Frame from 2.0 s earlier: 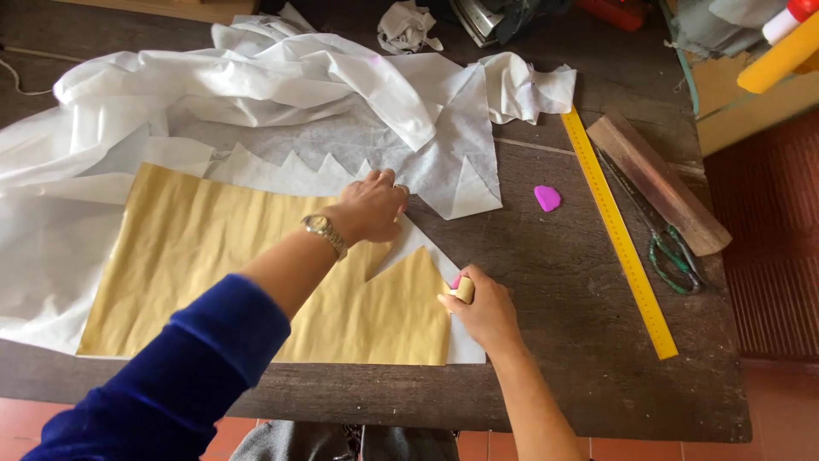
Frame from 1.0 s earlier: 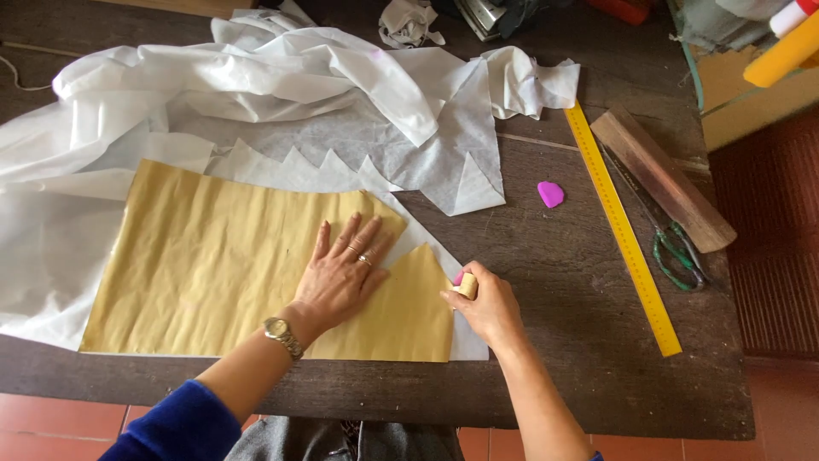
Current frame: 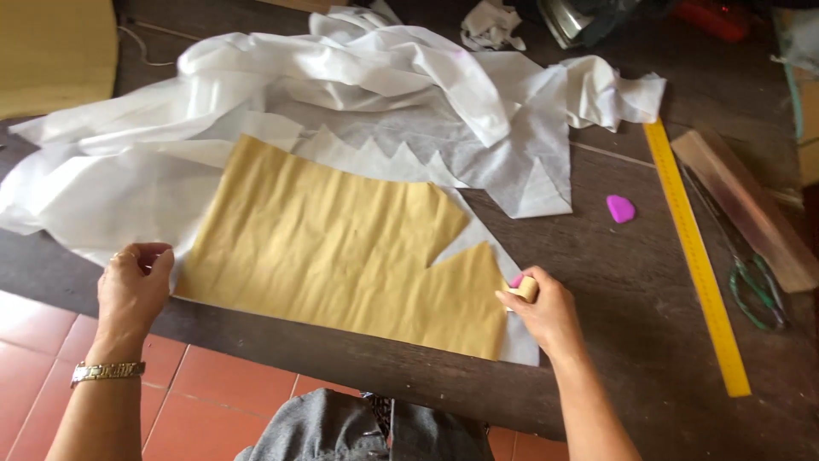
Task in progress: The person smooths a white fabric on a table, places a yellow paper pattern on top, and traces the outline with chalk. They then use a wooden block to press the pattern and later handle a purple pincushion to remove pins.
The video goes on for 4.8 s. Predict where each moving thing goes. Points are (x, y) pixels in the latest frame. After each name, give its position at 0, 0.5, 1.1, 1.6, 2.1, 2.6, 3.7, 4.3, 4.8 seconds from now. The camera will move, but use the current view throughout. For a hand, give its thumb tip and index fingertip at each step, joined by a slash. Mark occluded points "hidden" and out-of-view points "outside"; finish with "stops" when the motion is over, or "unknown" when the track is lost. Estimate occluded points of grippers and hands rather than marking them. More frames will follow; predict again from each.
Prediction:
yellow paper pattern: (333, 250) (338, 249) (337, 249) (337, 249) (337, 248) (343, 247) (324, 245) (342, 225) (340, 248)
left hand: (167, 255)/(170, 252) (201, 264)/(186, 270) (205, 267)/(189, 280) (205, 270)/(189, 282) (205, 268)/(189, 281) (204, 266)/(191, 273) (386, 249)/(393, 245) (455, 228)/(462, 214) (439, 293)/(450, 269)

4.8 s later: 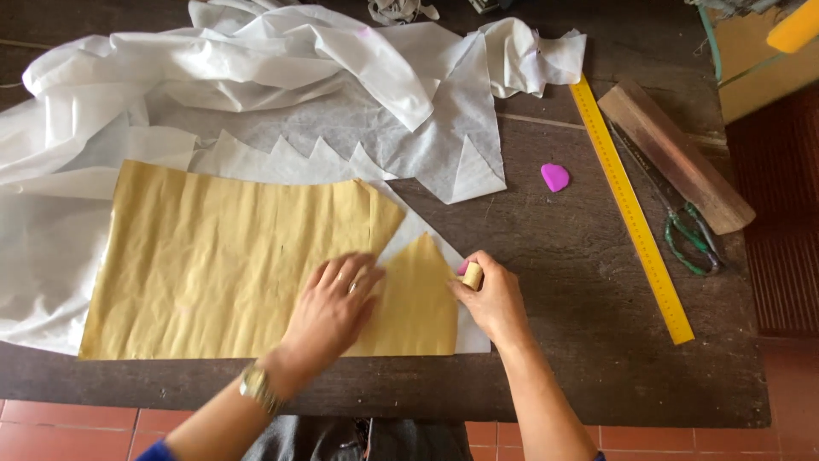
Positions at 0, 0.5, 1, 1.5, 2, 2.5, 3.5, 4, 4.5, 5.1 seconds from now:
left hand: (375, 298)/(382, 271) (369, 345)/(394, 320) (398, 373)/(438, 345) (421, 354)/(440, 331) (429, 352)/(439, 331) (424, 352)/(443, 338) (433, 346)/(445, 304) (432, 344)/(443, 303) (433, 344)/(440, 307) (437, 358)/(443, 350)

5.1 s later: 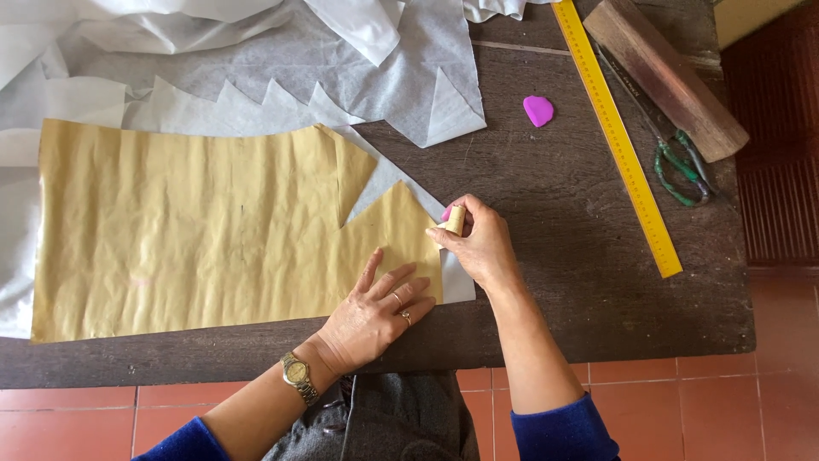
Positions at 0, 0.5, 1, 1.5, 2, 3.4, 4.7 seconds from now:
pink tailor's chalk: (447, 213) (464, 192) (388, 244) hidden hidden hidden hidden
left hand: (420, 314)/(426, 305) (412, 313)/(429, 303) (410, 315)/(433, 304) (178, 295)/(190, 276) (72, 272)/(47, 284) (62, 265)/(51, 280) (313, 286)/(307, 247)
right hand: (432, 233)/(444, 218) (435, 248)/(457, 195) (394, 245)/(379, 239) (381, 258)/(380, 238) (385, 255)/(379, 238) (372, 264)/(379, 237) (371, 263)/(377, 236)

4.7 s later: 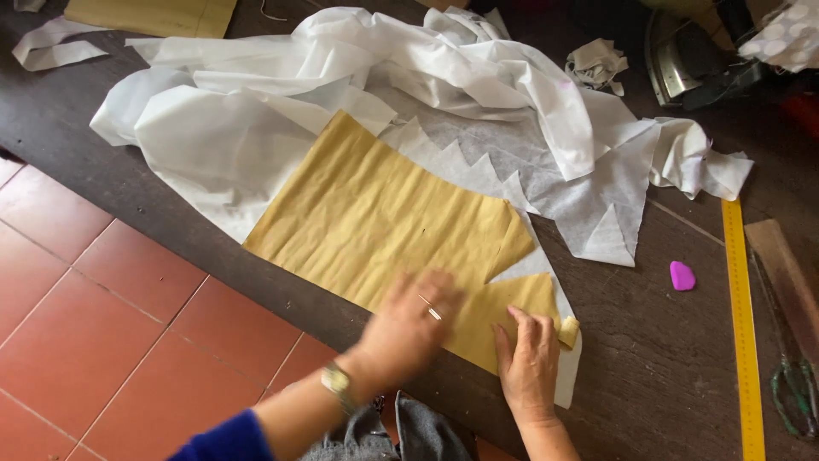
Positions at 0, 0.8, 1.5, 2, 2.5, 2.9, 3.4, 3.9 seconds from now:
dark wooden block: (788, 284) (788, 284) (788, 284) outside outside (520, 234) (432, 233) (428, 237)
left hand: (443, 320)/(459, 288) (448, 332)/(472, 294) (467, 357)/(513, 344) (475, 358)/(524, 342) (491, 359)/(526, 341) (496, 363)/(526, 345) (493, 363)/(522, 343) (488, 365)/(510, 335)
right hand: (496, 327)/(510, 308) (494, 321)/(507, 302) (591, 328)/(581, 323) (799, 339)/outside (811, 309)/outside (532, 286)/(545, 260) (453, 279)/(472, 249) (456, 282)/(475, 255)

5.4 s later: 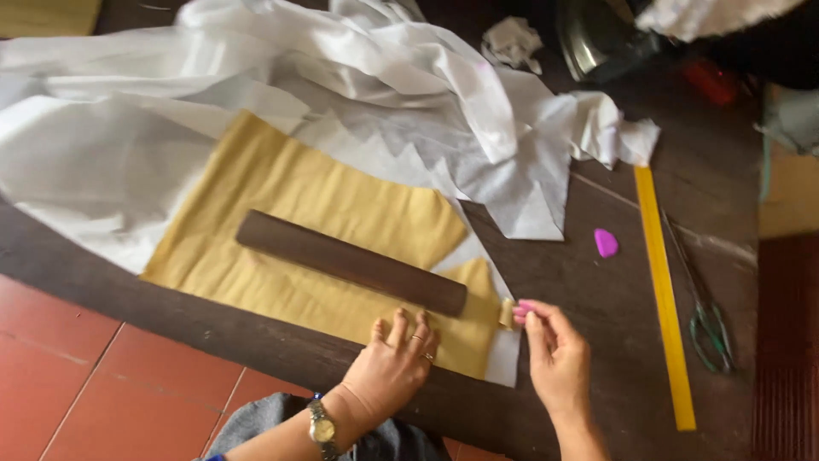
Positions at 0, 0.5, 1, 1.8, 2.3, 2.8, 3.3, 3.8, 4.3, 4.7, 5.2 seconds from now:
yellow paper pattern: (322, 250) (322, 250) (322, 250) (322, 250) (322, 250) (336, 252) stops
pink tailor's chalk: (520, 311) (502, 347) (492, 307) (460, 279) (458, 277) (458, 273) (472, 272) (486, 272) (500, 271) (517, 311) (490, 315)
left hand: (416, 357)/(435, 327) (434, 363)/(477, 357) (438, 363)/(483, 361) (282, 292)/(285, 276) (211, 287)/(233, 277) (199, 251)/(164, 225) (197, 257)/(167, 253) (196, 257)/(166, 256) (240, 249)/(230, 216) (377, 302)/(396, 270) (397, 311)/(406, 286)
right hand: (531, 317)/(519, 307) (517, 360)/(499, 341) (502, 329)/(490, 303) (442, 318)/(455, 276) (441, 318)/(455, 274) (435, 323)/(457, 268) (397, 304)/(412, 262) (398, 301)/(412, 265) (502, 288)/(498, 266) (522, 332)/(513, 306) (496, 333)/(482, 310)

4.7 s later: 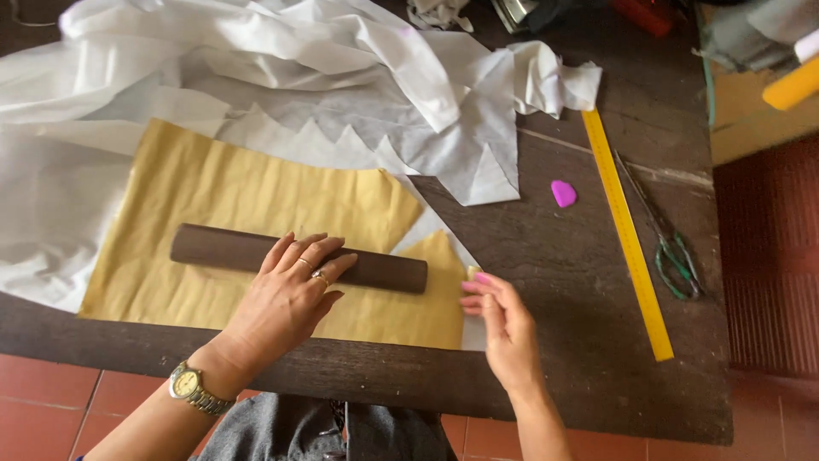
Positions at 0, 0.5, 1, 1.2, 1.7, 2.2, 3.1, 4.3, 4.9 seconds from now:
pink tailor's chalk: (481, 278) (457, 287) (456, 287) (444, 281) (422, 242) (390, 235) hidden hidden hidden
left hand: (337, 295)/(349, 259) (358, 300)/(361, 273) (394, 347)/(426, 323) (396, 349)/(430, 325) (396, 354)/(430, 332) (402, 352)/(434, 331) (405, 354)/(436, 330) (420, 343)/(437, 325) (322, 296)/(333, 246)
right hand: (488, 297)/(476, 273) (465, 304)/(449, 283) (461, 301)/(446, 288) (450, 297)/(437, 278) (433, 258)/(416, 238) (410, 237)/(391, 227) (396, 253)/(370, 228) (399, 253)/(372, 235) (396, 255)/(373, 236)

